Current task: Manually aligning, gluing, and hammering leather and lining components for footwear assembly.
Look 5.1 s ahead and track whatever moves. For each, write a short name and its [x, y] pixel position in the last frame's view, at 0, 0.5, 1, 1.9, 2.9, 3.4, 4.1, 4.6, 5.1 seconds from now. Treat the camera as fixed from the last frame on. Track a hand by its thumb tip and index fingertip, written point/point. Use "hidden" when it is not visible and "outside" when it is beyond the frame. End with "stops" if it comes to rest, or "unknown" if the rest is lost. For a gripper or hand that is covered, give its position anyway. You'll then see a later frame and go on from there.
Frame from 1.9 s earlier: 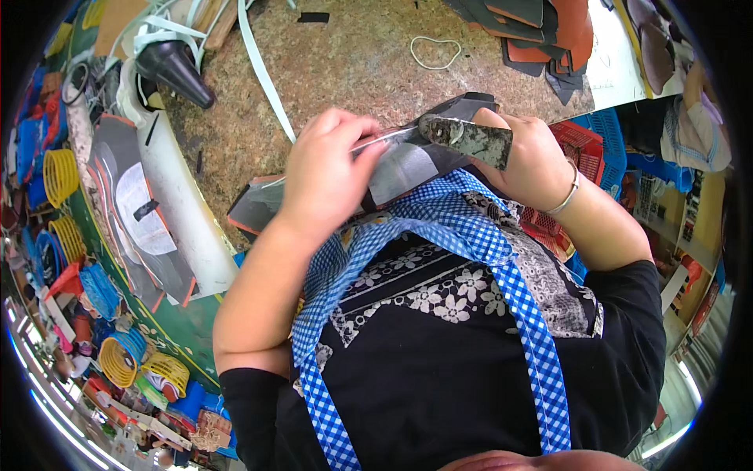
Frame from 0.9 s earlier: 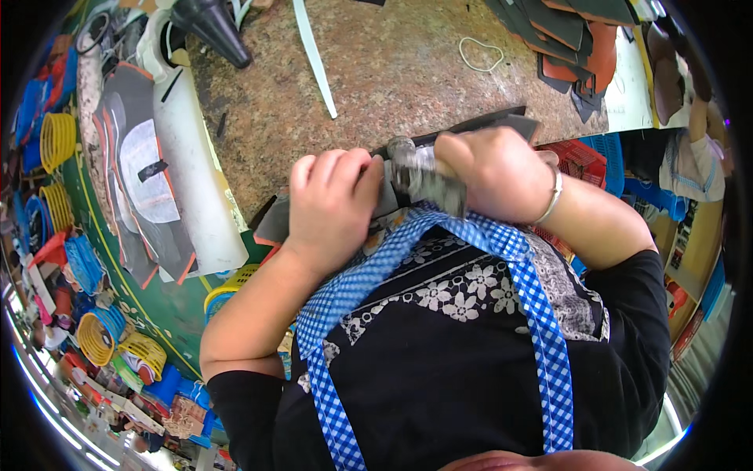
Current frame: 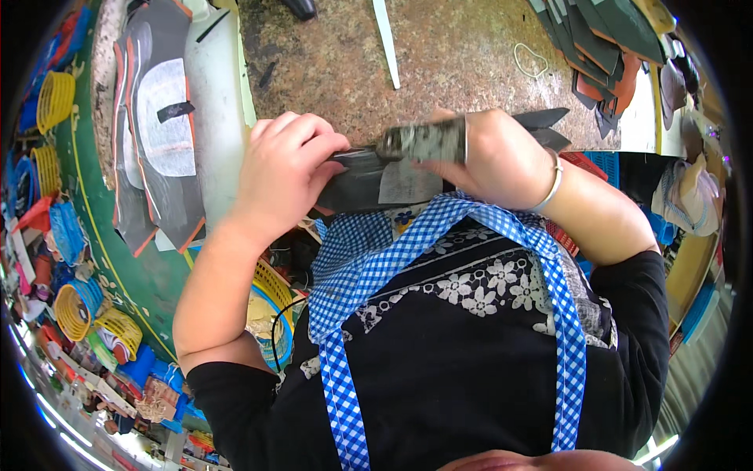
wooden-handled hammer: [433, 141] [406, 153] [365, 133] [478, 34] stops
dark leather shoe upper with white patch: [409, 183] [404, 186] [402, 186] [412, 172] [629, 57] stops
dark leather shoe upper with white patch: [164, 118] [164, 118] [164, 118] [174, 124] [468, 88] [555, 75] [439, 173] [444, 170] [466, 183]
dark leather shoe upper with white patch: [128, 153] [128, 153] [128, 153] [137, 101] [331, 55] [186, 68] [167, 104] stops
left hand: [336, 166]/[341, 152] [323, 173]/[318, 151] [326, 174]/[321, 163] [133, 119]/[127, 117] [297, 69]/[279, 46] [230, 41]/[191, 15] [405, 162]/[386, 147] [433, 146]/[429, 117] [497, 158]/[502, 142]
right hand: [422, 169]/[441, 141] [389, 166]/[407, 136] [362, 162]/[389, 132] [458, 183]/[444, 129] [522, 132]/[479, 114] [582, 117]/[569, 64] [507, 164]/[512, 144] [524, 163]/[524, 141] [539, 148]/[541, 149]

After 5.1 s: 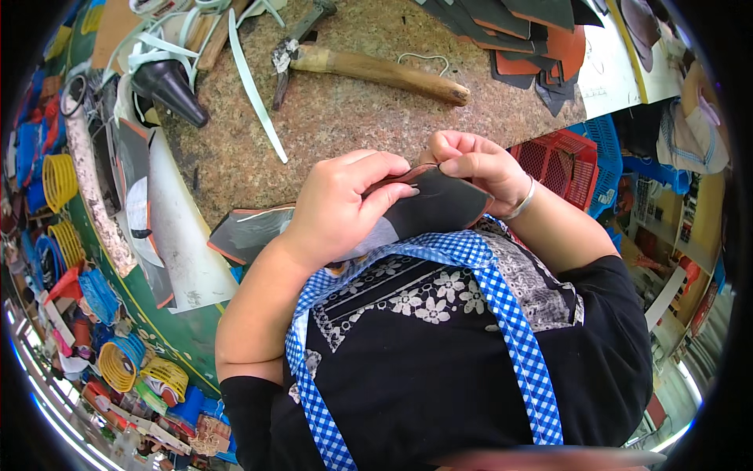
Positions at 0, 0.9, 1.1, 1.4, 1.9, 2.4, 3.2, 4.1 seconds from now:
wooden-handled hammer: [356, 67] [442, 38] [514, 97] [485, 110] [458, 134] [432, 149] [393, 206] [332, 184]
dark leather shoe upper with white patch: [376, 226] [299, 214] [300, 215] [300, 214] [298, 217] [366, 201] [355, 213] [331, 231]
left hand: [401, 193]/[404, 174] [398, 158]/[406, 128] [399, 162]/[410, 135] [398, 166]/[406, 140] [385, 170]/[398, 151] [353, 187]/[362, 158] [327, 206]/[332, 190] [278, 230]/[274, 221]
right hand: [445, 168]/[452, 166] [422, 83]/[415, 54] [473, 141]/[469, 109] [455, 141]/[475, 117] [444, 152]/[461, 130] [429, 164]/[446, 141] [398, 202]/[404, 178] [328, 217]/[339, 190]

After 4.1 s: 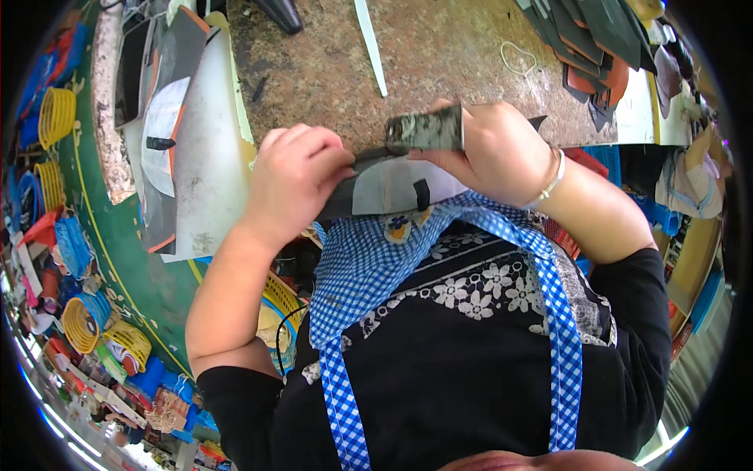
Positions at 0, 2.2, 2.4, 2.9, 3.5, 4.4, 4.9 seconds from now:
wooden-handled hammer: [431, 131] [479, 33] [519, 51] stops
dark leather shoe upper with white patch: [400, 185] [410, 171] [409, 176] hidden [623, 49] stops
dark leather shoe upper with white patch: [164, 135] [164, 135] [171, 122] [190, 149] [436, 224] [434, 173] [470, 162]
left hand: [339, 173]/[341, 160] [215, 164]/[208, 152] [144, 139]/[142, 139] [157, 164]/[153, 165] [406, 196]/[391, 176] [451, 144]/[455, 117] [491, 177]/[478, 142]
right hand: [417, 163]/[437, 138] [461, 50]/[462, 32] [442, 138]/[425, 98] unknown

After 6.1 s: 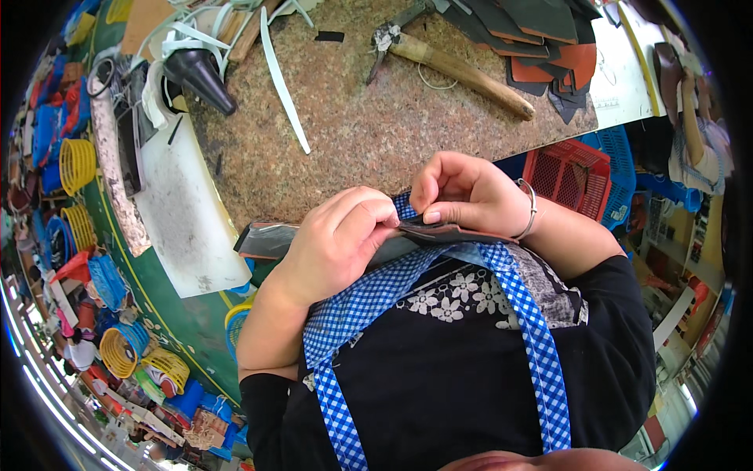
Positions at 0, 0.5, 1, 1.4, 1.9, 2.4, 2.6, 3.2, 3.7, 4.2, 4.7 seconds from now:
wooden-handled hammer: [442, 62] [442, 62] [442, 62] [442, 62] [442, 62] [418, 42] [533, 87] [484, 129] [470, 161] [462, 155] [448, 160]
dark leather shoe upper with white patch: [394, 240] [386, 241] [387, 232] [387, 241] [373, 202] [332, 205] [328, 200] [325, 204] [320, 206] [400, 194] [396, 198]
left hand: [388, 228]/[389, 215] [376, 219]/[363, 204] [368, 225]/[349, 212] [357, 268]/[354, 243] [334, 201]/[313, 191] [427, 157]/[429, 136] [423, 151]/[431, 133] [421, 162]/[433, 144] [413, 171]/[416, 153] [393, 184]/[400, 167] [381, 193]/[388, 169]
right hand: [428, 216]/[427, 197] [480, 181]/[470, 176] [485, 169]/[476, 168] [500, 168]/[490, 170] [456, 162]/[467, 137] [413, 58]/[426, 37] [488, 120]/[486, 101] [479, 148]/[500, 132] [471, 163]/[483, 143] [458, 171]/[472, 152] [446, 173]/[458, 156]

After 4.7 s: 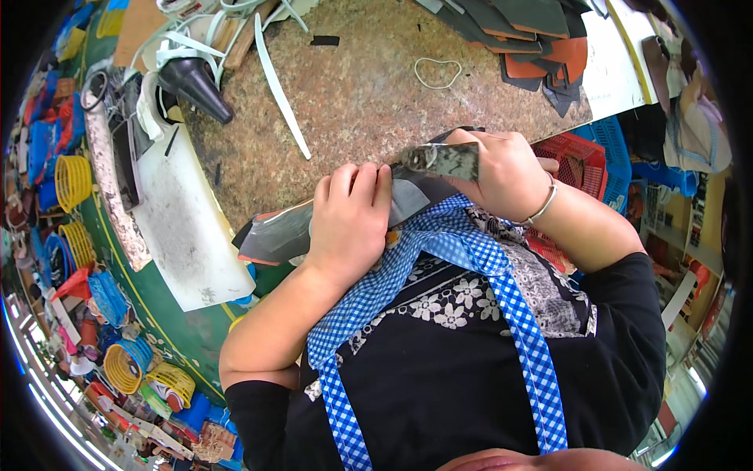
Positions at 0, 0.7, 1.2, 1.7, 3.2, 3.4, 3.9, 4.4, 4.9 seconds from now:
wooden-handled hammer: [448, 160] [400, 203] [377, 200] [344, 223] [362, 181] [355, 199] [328, 203] [294, 202] [400, 16]
dark leather shoe upper with white patch: [398, 200] [365, 220] [353, 227] [339, 241] [363, 222] [362, 226] [358, 232] [357, 230] [399, 192]
left hand: [382, 197]/[388, 172] [351, 201]/[350, 190] [322, 219]/[324, 211] [313, 228]/[307, 218] [307, 228]/[305, 210] [310, 229]/[305, 216] [311, 226]/[295, 216] [314, 230]/[304, 227] [360, 235]/[372, 210]
right hand: [446, 173]/[458, 155] [408, 194]/[422, 173] [374, 206]/[391, 184] [348, 220]/[361, 198] [371, 206]/[372, 183] [359, 212]/[356, 189] [334, 210]/[338, 185] [312, 212]/[324, 187] [370, 33]/[367, 16]

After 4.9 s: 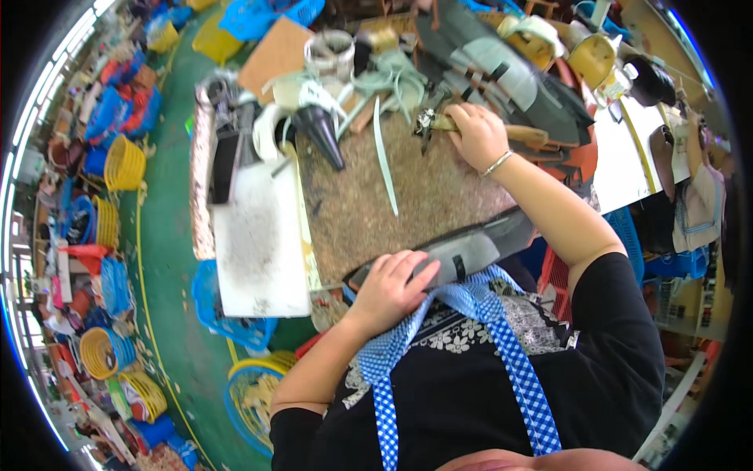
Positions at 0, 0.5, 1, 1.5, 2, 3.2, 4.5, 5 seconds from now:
dark leather shoe upper with white patch: [453, 253] [452, 173] [438, 236] [442, 239] [442, 239] [442, 239] [442, 239] [448, 227]
long pale reinforcing strip: [382, 157] [382, 157] [382, 157] [384, 167] [470, 269] [420, 242] [441, 237] [446, 233]
left hand: [417, 283]/[432, 263] [410, 234]/[430, 200] [409, 222]/[400, 214] [371, 139]/[364, 134] [432, 293]/[434, 281] [379, 253]/[378, 251] [457, 274]/[462, 253] [455, 280]/[461, 254]
right hand: [447, 135]/[448, 122] [493, 208]/[480, 177] [460, 265]/[461, 257] [478, 245]/[481, 211] [485, 269]/[489, 257] [446, 259]/[441, 248] [504, 220]/[509, 214] [506, 201]/[515, 177]

